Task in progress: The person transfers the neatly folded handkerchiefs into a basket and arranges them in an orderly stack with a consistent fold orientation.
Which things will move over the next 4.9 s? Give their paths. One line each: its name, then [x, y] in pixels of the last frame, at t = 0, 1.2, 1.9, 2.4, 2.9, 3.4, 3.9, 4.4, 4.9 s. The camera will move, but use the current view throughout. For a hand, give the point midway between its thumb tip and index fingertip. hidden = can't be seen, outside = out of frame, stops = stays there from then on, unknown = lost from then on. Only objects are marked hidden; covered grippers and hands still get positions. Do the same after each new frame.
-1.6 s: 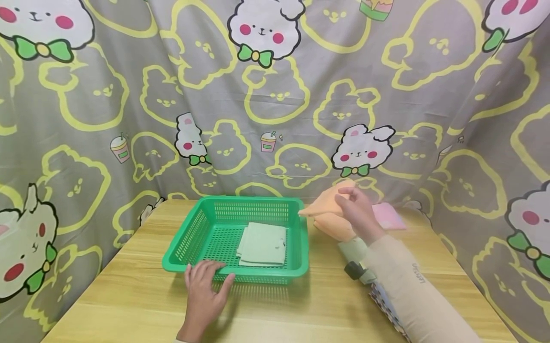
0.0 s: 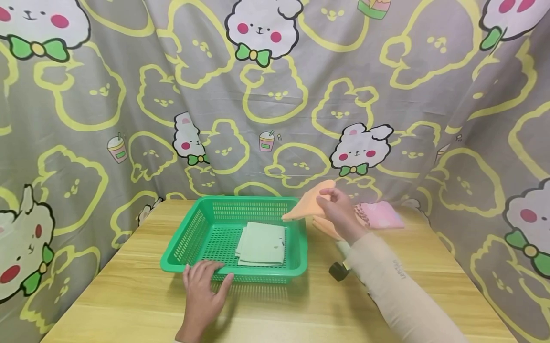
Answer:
folded orange handkerchief: [310, 202] [300, 204] [293, 209] [288, 212] [286, 214] [283, 216] [281, 218] [278, 220] [273, 217]
right hand: [320, 197] [308, 199] [302, 201] [297, 203] [294, 204] [292, 206] [291, 209] [287, 210] [282, 210]

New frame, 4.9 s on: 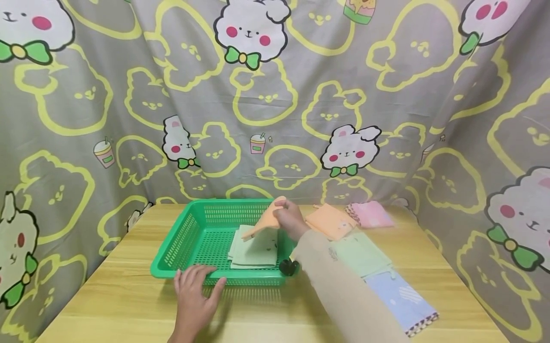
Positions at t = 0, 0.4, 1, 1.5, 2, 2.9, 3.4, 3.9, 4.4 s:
folded orange handkerchief: [266, 219] [258, 218] [255, 236] [257, 242] stops
right hand: [274, 211] [264, 211] [263, 230] [267, 229] [267, 226] [266, 222] [273, 212] [289, 200] [315, 195]

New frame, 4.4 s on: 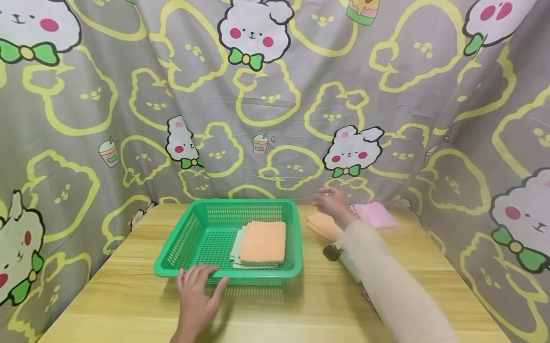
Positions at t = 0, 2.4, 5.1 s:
pink handkerchief with checkered border: [374, 215] [372, 213] [387, 215]
right hand: [317, 195] [362, 220] [384, 221]

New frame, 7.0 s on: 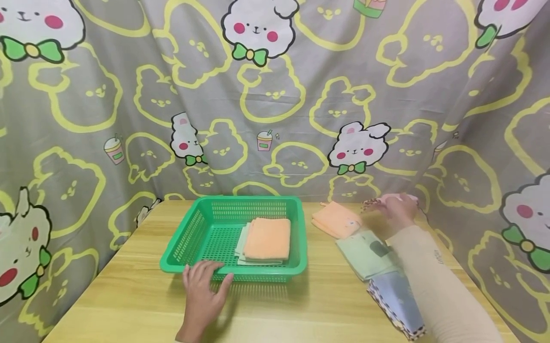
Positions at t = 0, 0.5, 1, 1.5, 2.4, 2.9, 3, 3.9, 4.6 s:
pink handkerchief with checkered border: [390, 199] [388, 197] [384, 193] [379, 190] [364, 186] [357, 185] [357, 185] [342, 184] [332, 185]

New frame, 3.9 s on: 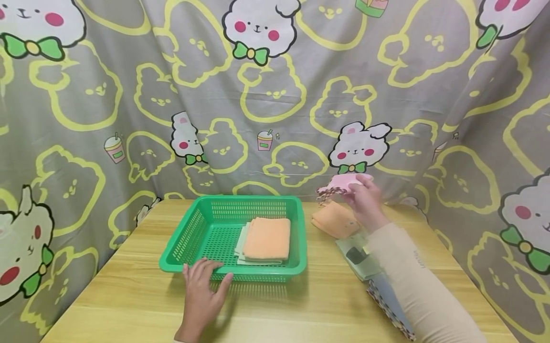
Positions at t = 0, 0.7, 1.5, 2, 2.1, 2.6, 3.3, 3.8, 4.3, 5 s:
pink handkerchief with checkered border: [343, 184] [332, 185] [325, 188] [320, 188] [318, 188] [311, 191] [304, 195] [299, 197] [294, 200] [286, 203]
right hand: [355, 181] [346, 182] [336, 185] [330, 185] [328, 185] [322, 187] [314, 190] [307, 193] [301, 196] [295, 199]

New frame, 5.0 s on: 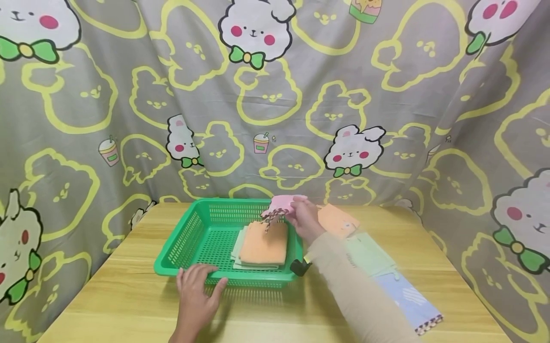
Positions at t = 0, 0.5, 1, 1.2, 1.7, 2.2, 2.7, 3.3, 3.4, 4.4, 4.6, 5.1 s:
pink handkerchief with checkered border: [282, 205] [275, 206] [267, 209] [263, 210] [256, 219] [252, 218] [251, 223] [249, 225] [251, 226] [261, 238] stops
right hand: [291, 202] [285, 203] [276, 205] [272, 208] [264, 215] [260, 217] [257, 220] [256, 221] [257, 223] [271, 229] [270, 228] [273, 225]

